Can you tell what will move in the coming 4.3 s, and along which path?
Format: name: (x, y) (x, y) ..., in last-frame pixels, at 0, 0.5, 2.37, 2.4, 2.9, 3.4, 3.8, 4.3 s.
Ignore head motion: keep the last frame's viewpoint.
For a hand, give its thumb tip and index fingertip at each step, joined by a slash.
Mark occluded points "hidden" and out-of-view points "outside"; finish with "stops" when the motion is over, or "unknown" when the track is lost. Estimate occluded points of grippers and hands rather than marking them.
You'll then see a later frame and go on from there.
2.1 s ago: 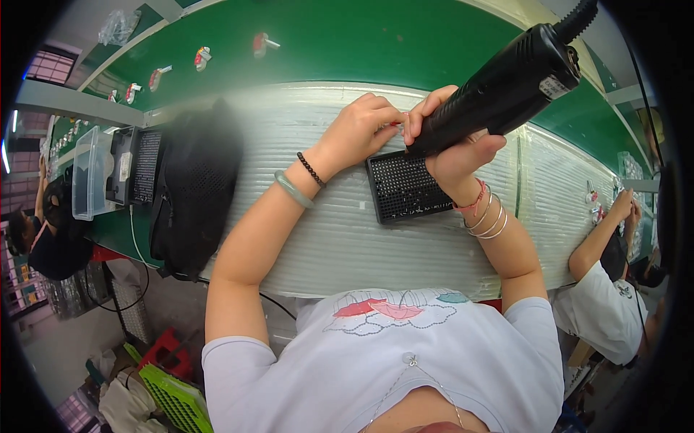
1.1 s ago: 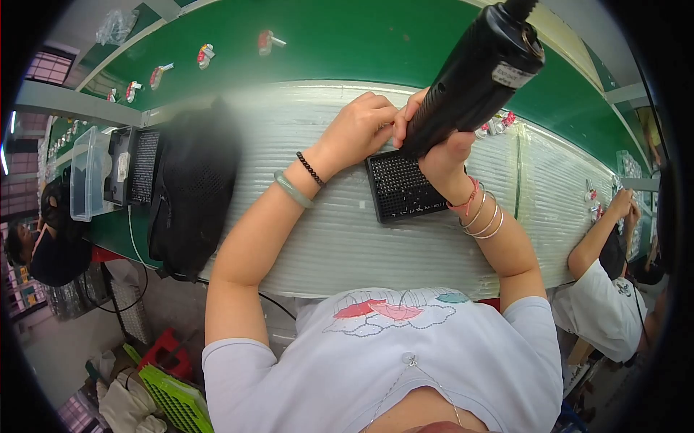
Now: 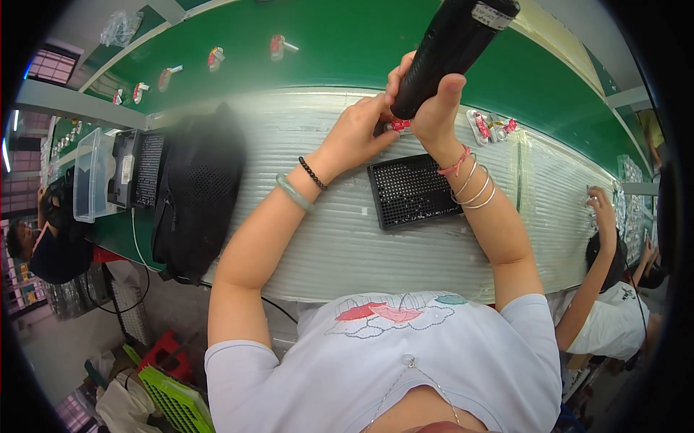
black electric screwdriver: (452, 52) (444, 39) (481, 95) (479, 95) (517, 67) (487, 66) (469, 56) (506, 91)
pink circuit module with battery: (278, 47) (278, 47) (403, 120) (403, 119) (419, 125) (416, 122) (416, 124) (404, 128)
left hand: (394, 136)/(393, 110) (394, 132)/(391, 109) (384, 127)/(394, 117) (384, 127)/(395, 117) (393, 134)/(404, 125) stops
right hand: (459, 85)/(399, 73) (459, 65)/(399, 73) (481, 149)/(409, 125) (475, 148)/(406, 128) (544, 113)/(448, 70) (501, 102)/(430, 74) (478, 76)/(422, 82) (525, 161)/(426, 109)

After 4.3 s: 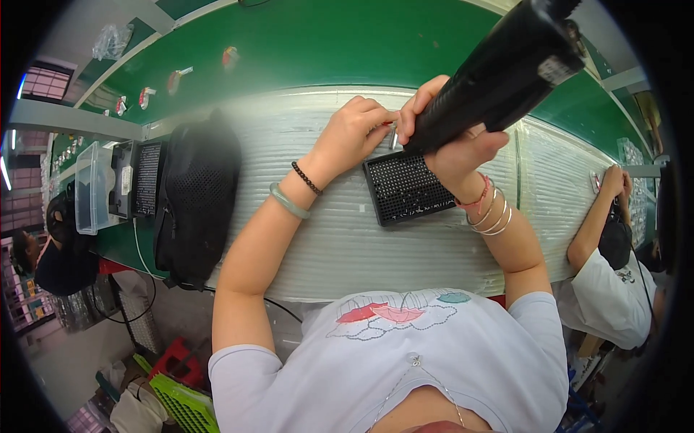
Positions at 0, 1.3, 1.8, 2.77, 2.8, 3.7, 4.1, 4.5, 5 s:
black electric screwdriver: (497, 78) (483, 75) (444, 42) (526, 79) (540, 97) (542, 163) (550, 108) (491, 95) (484, 94)
pink circuit module with battery: (394, 122) (390, 126) (390, 118) (412, 120) (414, 117) hidden hidden hidden hidden
pink circuit module with battery: (230, 58) (230, 58) (230, 58) (230, 58) (230, 58) (253, 46) (394, 80) (399, 111) (396, 110)
left hand: (386, 128)/(395, 119) (385, 127)/(389, 125) (387, 129)/(386, 96) (394, 127)/(393, 104) (396, 127)/(397, 103) (257, 54)/(247, 49) (379, 87)/(384, 76) (389, 118)/(394, 107) (389, 118)/(393, 108)
right hand: (520, 149)/(417, 102) (506, 138)/(409, 102) (467, 70)/(391, 61) (522, 125)/(457, 94) (532, 141)/(472, 105) (543, 202)/(502, 156) (569, 174)/(470, 111) (505, 153)/(416, 114) (489, 154)/(410, 119)

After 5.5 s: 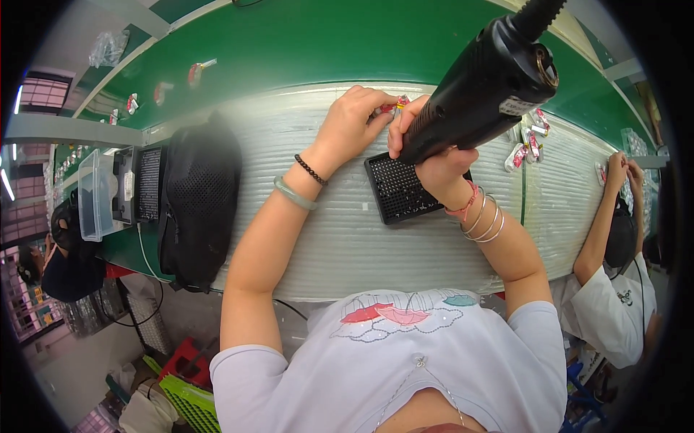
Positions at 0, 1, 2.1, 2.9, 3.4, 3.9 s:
black electric screwdriver: (483, 92) (489, 51) (526, 66) (473, 82) (472, 77) (451, 33)
pink circuit module with battery: (395, 106) (407, 110) (403, 111) (382, 118) (381, 120) (396, 111)
right hand: (479, 162)/(403, 123) (505, 74)/(433, 60) (543, 136)/(431, 72) (477, 145)/(400, 112) (484, 141)/(398, 106) (468, 63)/(394, 51)

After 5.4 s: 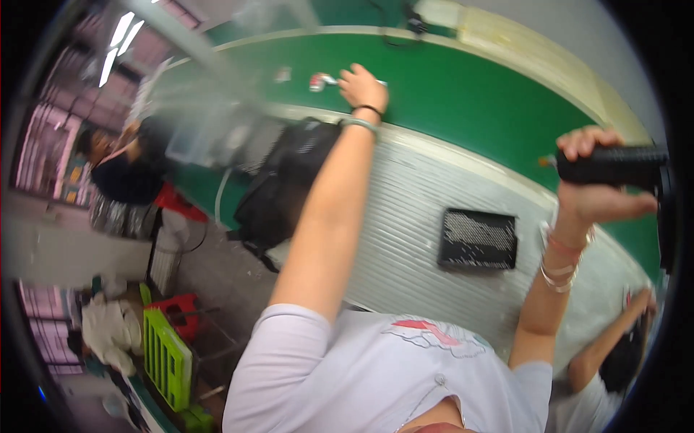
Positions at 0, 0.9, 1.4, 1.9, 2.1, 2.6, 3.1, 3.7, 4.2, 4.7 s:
black electric screwdriver: (613, 167) (623, 173) (558, 173) (553, 181) (550, 177) (544, 173) (561, 149) (550, 147) (546, 147) (527, 138)
pink circuit module with battery: (378, 83) (445, 195) (471, 170) (472, 172) (473, 171) (472, 170) (484, 177) stops
left hand: (372, 77)/(360, 73) (466, 170)/(473, 166) (467, 182)/(477, 172) (466, 183)/(476, 175) (465, 182)/(474, 177) (466, 182)/(474, 174) (468, 192)/(479, 184) stops
right hand: (653, 222)/(600, 136) (652, 220)/(602, 145) (571, 223)/(504, 180) (554, 230)/(495, 185) (550, 228)/(494, 184) (531, 221)/(485, 185) (570, 182)/(518, 144) (555, 174)/(508, 146) (549, 172)/(504, 146) (540, 154)/(500, 151)

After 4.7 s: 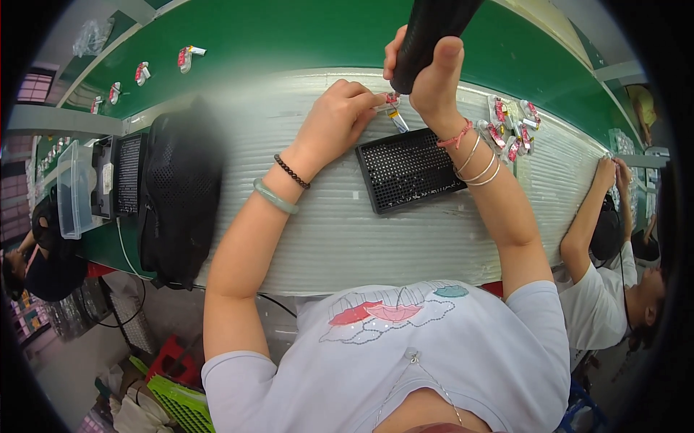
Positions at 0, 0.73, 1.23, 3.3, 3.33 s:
black electric screwdriver: (436, 27) (487, 76) (483, 74) (434, 22) (432, 22)
left hand: (371, 113)/(384, 101) (372, 111)/(385, 101) (372, 112)/(384, 101) (376, 110)/(369, 96) (375, 112)/(369, 96)
right hand: (467, 43)/(400, 54) (506, 144)/(402, 87) (495, 147)/(404, 93) (467, 38)/(380, 45) (464, 37)/(379, 45)

